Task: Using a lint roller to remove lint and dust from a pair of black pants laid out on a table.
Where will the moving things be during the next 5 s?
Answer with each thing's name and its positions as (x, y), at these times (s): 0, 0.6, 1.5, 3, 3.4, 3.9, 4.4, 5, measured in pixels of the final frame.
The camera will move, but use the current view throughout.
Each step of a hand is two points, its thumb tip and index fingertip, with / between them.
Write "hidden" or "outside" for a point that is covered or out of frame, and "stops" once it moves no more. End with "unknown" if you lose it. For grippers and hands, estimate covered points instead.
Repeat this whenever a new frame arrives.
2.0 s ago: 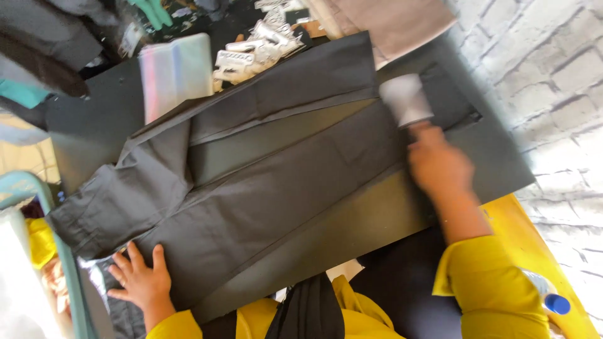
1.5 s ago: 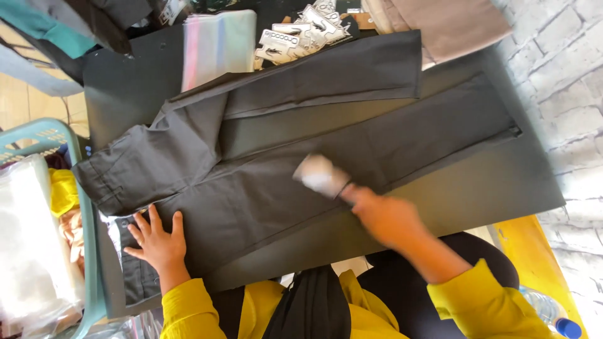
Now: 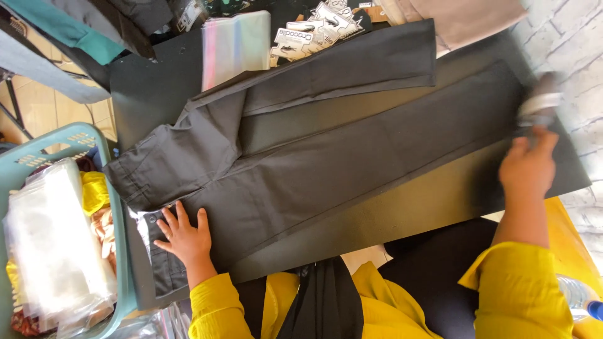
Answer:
lint roller: (539, 112) (530, 102) (330, 191) (294, 149) (286, 138) (288, 139) (314, 151) (385, 127)
left hand: (200, 211)/(176, 204) (201, 209)/(178, 203) (202, 212)/(177, 203) (201, 213)/(181, 204) (157, 233)/(157, 221) (150, 237)/(150, 231) (174, 222)/(176, 218) (191, 218)/(189, 215)
right hand: (512, 143)/(523, 134) (509, 137)/(514, 120) (365, 197)/(355, 190) (306, 188)/(314, 179) (295, 172)/(298, 161) (294, 176)/(298, 164) (332, 187)/(339, 179) (395, 170)/(409, 165)

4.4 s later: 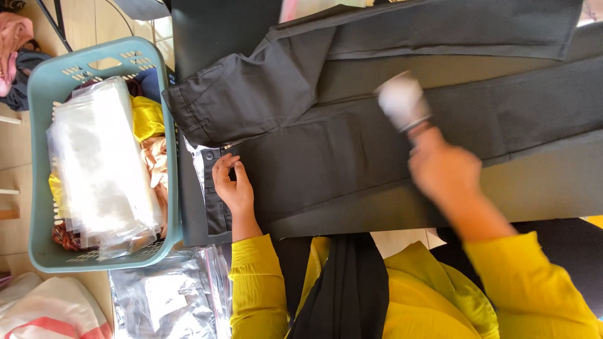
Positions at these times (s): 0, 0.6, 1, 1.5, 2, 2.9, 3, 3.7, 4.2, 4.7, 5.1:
lint roller: (408, 111) (491, 99) (373, 189) (387, 157) (416, 131) (371, 179) (417, 156) (362, 162) (340, 142) (293, 147) (283, 155)
left hand: (235, 164)/(238, 160) (251, 163)/(250, 159) (252, 163)/(250, 159) (252, 162)/(250, 159) (252, 161)/(251, 159) (255, 160)/(251, 157) (255, 160)/(252, 157) (231, 163)/(232, 163) (189, 194)/(196, 192) (190, 193)/(201, 187) (197, 187)/(211, 183)
right hand: (421, 155)/(429, 148) (489, 149)/(507, 146) (422, 206)/(410, 195) (408, 196)/(414, 197) (426, 176)/(425, 156) (397, 216)/(396, 200) (425, 200)/(429, 183) (372, 203)/(373, 187) (349, 183)/(349, 164) (312, 184)/(308, 168) (303, 183)/(300, 170)

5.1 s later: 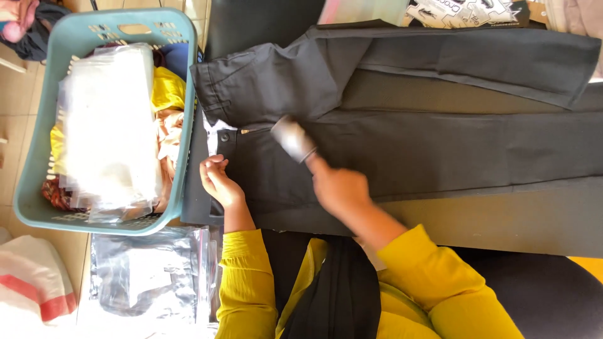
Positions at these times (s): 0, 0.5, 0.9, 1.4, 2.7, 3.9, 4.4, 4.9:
lint roller: (299, 146) (387, 134) (377, 189) outside outside hidden (498, 102) (540, 84)
black pants: (369, 130) (369, 130) (369, 130) (369, 130) (369, 130) (375, 197) (375, 131) (375, 133)
left hand: (205, 163)/(220, 163) (260, 152)/(252, 144) (354, 137)/(345, 116) (387, 150)/(370, 121) (332, 212)/(333, 181) (127, 162)/(134, 151) (406, 186)/(401, 162) (414, 172)/(426, 156)
right hand: (314, 177)/(312, 165) (396, 171)/(403, 166) (412, 223)/(404, 207) (602, 184)/outside (594, 181)/outside outside (500, 151)/(501, 134) (515, 135)/(519, 129)

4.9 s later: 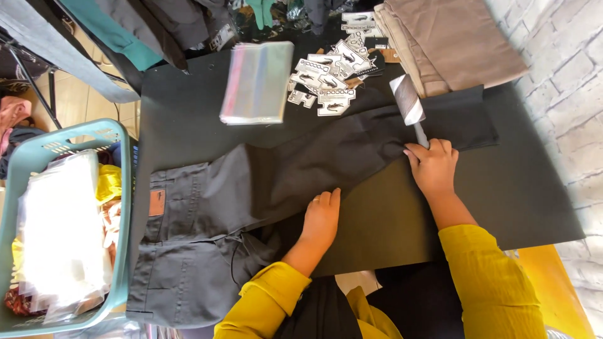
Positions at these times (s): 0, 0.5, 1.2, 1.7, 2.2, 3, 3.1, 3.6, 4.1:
lint roller: (411, 110) (416, 106) (440, 119) (379, 147) (318, 191) (275, 213) (311, 184) (410, 147) (371, 147)
black pants: (300, 177) (298, 187) (295, 191) stops
left hand: (333, 207)/(336, 190) (375, 305)/(386, 311) (259, 226)/(238, 199) (233, 209)/(204, 192) (227, 202)/(197, 190) (212, 206)/(195, 192) (215, 204)/(196, 191) (218, 202)/(196, 191) (220, 204)/(197, 193)
right hand: (410, 154)/(410, 149) (413, 148)/(412, 145) (434, 159)/(437, 140) (387, 182)/(395, 180) (335, 216)/(339, 216) (294, 238)/(296, 228) (323, 213)/(328, 202) (402, 179)/(422, 172) (376, 179)/(387, 177)

